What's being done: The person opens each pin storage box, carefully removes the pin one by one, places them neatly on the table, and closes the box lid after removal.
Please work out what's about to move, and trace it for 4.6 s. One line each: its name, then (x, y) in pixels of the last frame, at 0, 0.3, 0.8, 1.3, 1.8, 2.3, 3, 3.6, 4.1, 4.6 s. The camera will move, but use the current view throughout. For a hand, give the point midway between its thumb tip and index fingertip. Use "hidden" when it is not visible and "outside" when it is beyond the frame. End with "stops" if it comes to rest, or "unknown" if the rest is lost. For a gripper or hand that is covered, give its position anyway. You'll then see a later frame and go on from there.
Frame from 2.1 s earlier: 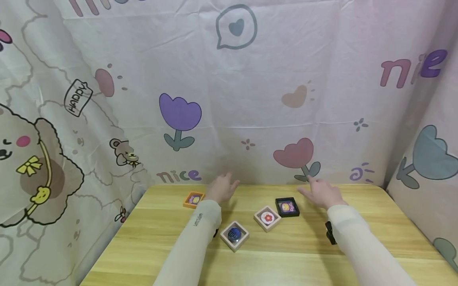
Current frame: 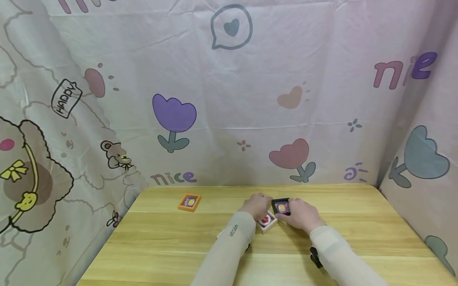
black square pin storage box: (282, 207) (283, 206) (286, 209) (291, 212) (295, 211) (294, 210) (289, 212) (279, 219) (273, 226) (267, 235)
round purple pin with yellow cartoon: (282, 208) (284, 208) (288, 211) (293, 213) (297, 212) (296, 211) (289, 212) (279, 219) (273, 226) (268, 235)
left hand: (267, 205) (268, 206) (271, 211) (277, 215) (281, 212) (279, 213) (274, 216) (269, 221) (263, 225) (259, 231)
right hand: (280, 216) (281, 215) (286, 216) (291, 217) (295, 214) (294, 213) (287, 215) (277, 222) (272, 231) (265, 238)

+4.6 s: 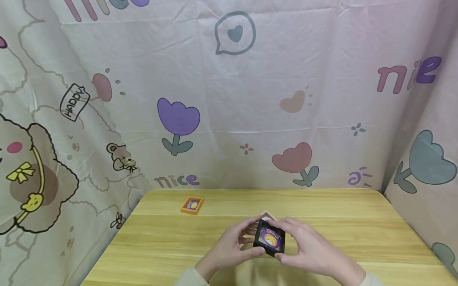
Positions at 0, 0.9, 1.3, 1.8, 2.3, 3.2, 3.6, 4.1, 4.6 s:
left hand: (261, 234) (259, 244) (259, 245) (259, 250) (259, 245) (258, 248) (259, 248) (257, 244) (254, 240)
right hand: (268, 241) (262, 245) (262, 246) (262, 249) (262, 246) (262, 251) (263, 250) (260, 243) (263, 239)

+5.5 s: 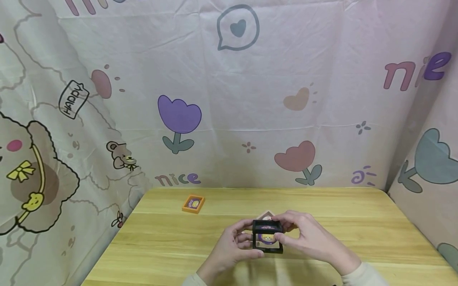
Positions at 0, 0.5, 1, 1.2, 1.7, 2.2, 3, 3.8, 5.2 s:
round purple pin with yellow cartoon: (268, 237) (268, 236) (269, 239) (269, 240) (269, 242) (269, 242) (265, 248) (264, 249) (260, 242)
left hand: (258, 239) (258, 240) (258, 242) (258, 243) (258, 245) (259, 244) (254, 236) (254, 238) (248, 233)
right hand: (268, 231) (272, 224) (277, 226) (278, 226) (278, 228) (274, 223) (267, 228) (267, 228) (261, 238)

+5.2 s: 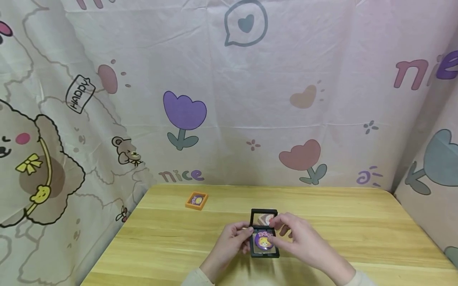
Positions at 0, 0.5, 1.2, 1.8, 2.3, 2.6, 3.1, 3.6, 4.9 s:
round purple pin with yellow cartoon: (263, 241) (265, 241) (265, 242) (266, 243) (268, 242) (275, 241) (294, 240) (310, 243) (344, 259)
right hand: (265, 236) (260, 243) (258, 246) (258, 246) (260, 245) (265, 244) (283, 243) (300, 246) (334, 262)

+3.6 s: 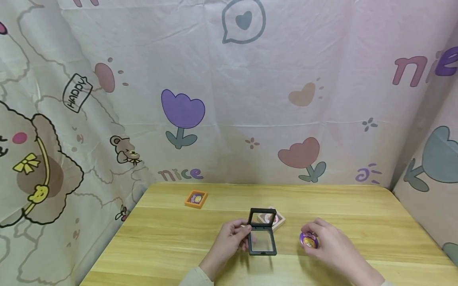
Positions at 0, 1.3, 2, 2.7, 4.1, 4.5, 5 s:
black square pin storage box: (262, 232) (262, 233) (261, 233) (262, 233) (275, 249) stops
round purple pin with yellow cartoon: (309, 241) (343, 256) stops
left hand: (249, 229) (249, 229) (249, 229) (249, 230) (263, 242) stops
right hand: (299, 243) (333, 260) (333, 261) (329, 261) (279, 234) stops

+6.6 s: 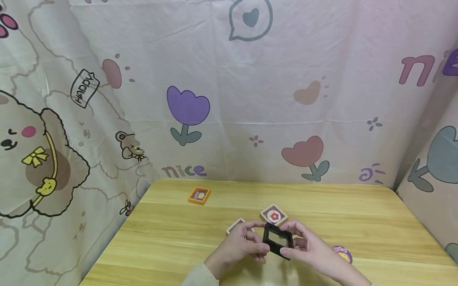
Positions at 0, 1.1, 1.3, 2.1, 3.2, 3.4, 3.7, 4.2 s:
black square pin storage box: (278, 241) (279, 238) (279, 238) (280, 243) (298, 237) (306, 231) (319, 222) (326, 223)
left hand: (266, 239) (266, 237) (267, 237) (269, 242) (272, 245) (272, 247) (271, 250) (272, 251)
right hand: (278, 243) (281, 238) (282, 238) (278, 245) (292, 241) (301, 234) (314, 225) (323, 225)

